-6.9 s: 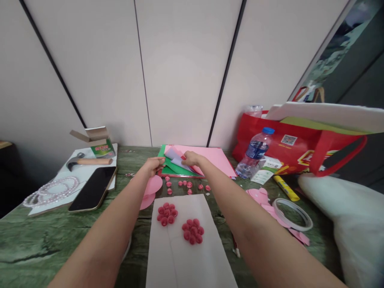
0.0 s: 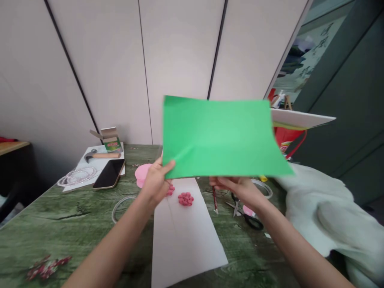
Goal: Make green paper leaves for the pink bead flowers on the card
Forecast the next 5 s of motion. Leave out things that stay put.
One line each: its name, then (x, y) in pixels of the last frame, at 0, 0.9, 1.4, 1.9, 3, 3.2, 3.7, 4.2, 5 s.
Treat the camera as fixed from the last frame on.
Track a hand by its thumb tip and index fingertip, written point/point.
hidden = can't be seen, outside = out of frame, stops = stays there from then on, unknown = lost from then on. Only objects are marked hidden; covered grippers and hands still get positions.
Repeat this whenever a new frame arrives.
green paper sheet: (219, 138) (153, 151) (153, 155) (152, 157) (150, 153) (149, 153) (143, 147) (137, 139) (148, 142)
black-handled scissors: (243, 214) (243, 214) (243, 214) hidden (251, 213) (258, 191) (213, 171) (189, 184) (188, 189)
left hand: (175, 162)/(175, 154) (156, 158)/(151, 148) (149, 162)/(146, 154) (149, 168)/(150, 160) (153, 161)/(153, 157) (156, 159)/(155, 155) (155, 149)/(151, 150) (159, 145)/(152, 149) (167, 148)/(163, 148)
right hand: (220, 179)/(216, 175) (256, 226)/(248, 218) (246, 207)/(237, 207) (219, 193)/(210, 196) (255, 210)/(250, 189) (246, 194)/(244, 176) (212, 159)/(201, 153) (182, 175)/(175, 174) (174, 184)/(175, 180)

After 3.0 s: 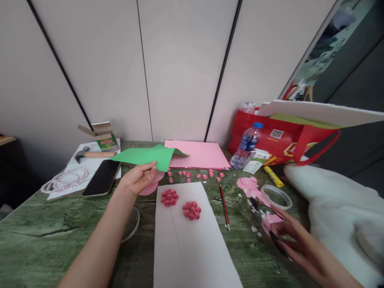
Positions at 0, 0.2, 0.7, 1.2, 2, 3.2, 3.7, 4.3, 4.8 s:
green paper sheet: (149, 156) (148, 156) (140, 152) (129, 144) (145, 149) (156, 155) (161, 155) (168, 158) (183, 162)
black-handled scissors: (267, 226) (283, 207) (228, 181) (197, 195) (198, 203) (220, 179) (231, 177) (236, 169) (248, 166)
left hand: (153, 165)/(152, 161) (156, 163)/(155, 159) (155, 154)/(150, 155) (160, 152)/(151, 157) (172, 157)/(167, 155) (192, 171)/(185, 161) (162, 154)/(149, 140) (175, 160)/(166, 148) (154, 154)/(147, 134)
right hand: (282, 234)/(274, 205) (280, 222)/(272, 193) (241, 179)/(221, 164) (195, 199)/(182, 192) (183, 214)/(183, 204) (204, 177)/(205, 168) (216, 177)/(215, 163) (217, 171)/(225, 165) (226, 167)/(239, 166)

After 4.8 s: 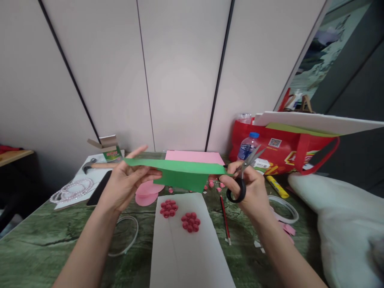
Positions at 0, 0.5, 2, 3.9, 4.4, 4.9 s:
green paper sheet: (177, 172) (165, 160) (194, 165) (179, 167) (180, 165) (185, 166)
black-handled scissors: (241, 176) (234, 200) (238, 220) stops
left hand: (151, 165)/(146, 147) (131, 154)/(133, 157) unknown
right hand: (218, 177)/(229, 176) (227, 195)/(232, 194) (234, 200)/(234, 169) (220, 173)/(221, 174) (221, 168)/(222, 170) (220, 169)/(222, 165)

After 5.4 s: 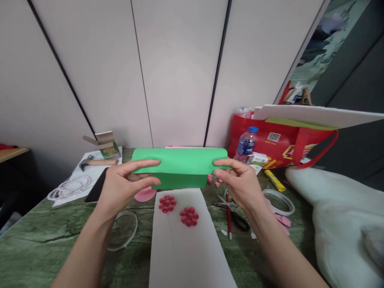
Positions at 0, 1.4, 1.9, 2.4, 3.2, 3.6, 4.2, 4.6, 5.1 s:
green paper sheet: (180, 165) (181, 167) (176, 169) (156, 156) (138, 174) (134, 177) (134, 179) stops
red pencil: (229, 215) (229, 215) (229, 215) (229, 215) (200, 212) (187, 216) (169, 214) (164, 214) (174, 220)
left hand: (159, 177)/(157, 163) (158, 164)/(152, 157) (157, 163)/(150, 154) (139, 159)/(131, 146) (148, 193)/(143, 175) (153, 200)/(144, 181) (159, 204)/(149, 184) stops
right hand: (214, 170)/(215, 164) (211, 169)/(215, 159) (202, 178)/(201, 174) (212, 200)/(217, 203) (199, 210)/(197, 208) (185, 213)/(185, 209) (174, 224)/(169, 218) (174, 225)/(168, 215) (179, 233)/(175, 229)

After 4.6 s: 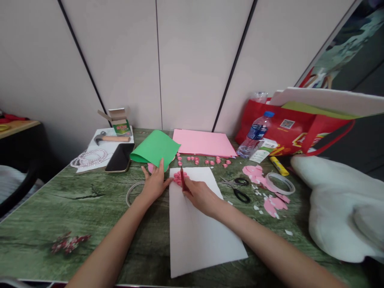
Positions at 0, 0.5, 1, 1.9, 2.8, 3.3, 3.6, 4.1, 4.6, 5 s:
green paper sheet: (156, 150) (155, 150) (155, 150) (156, 149) (148, 147) (148, 147) (148, 147) (148, 147) (149, 138) (236, 102)
red pencil: (182, 179) (193, 182) (186, 181) (232, 181) (226, 189) (222, 196) (223, 195) (254, 193) (258, 194) hidden
left hand: (171, 176)/(164, 159) (170, 177)/(164, 159) (170, 176)/(164, 159) (170, 176)/(163, 158) (205, 190)/(201, 207) (217, 206)/(215, 226) (223, 217)/(221, 225) (138, 156)/(136, 155) (132, 128)/(130, 125) (177, 138)/(176, 135)
right hand: (186, 192)/(180, 184) (192, 198)/(188, 195) (187, 195)/(184, 192) (218, 197)/(219, 191) (220, 194)/(217, 187) (216, 196)/(209, 194) (214, 193)/(207, 194) (254, 207)/(252, 202) (258, 200)/(259, 197) (238, 163)/(251, 128)

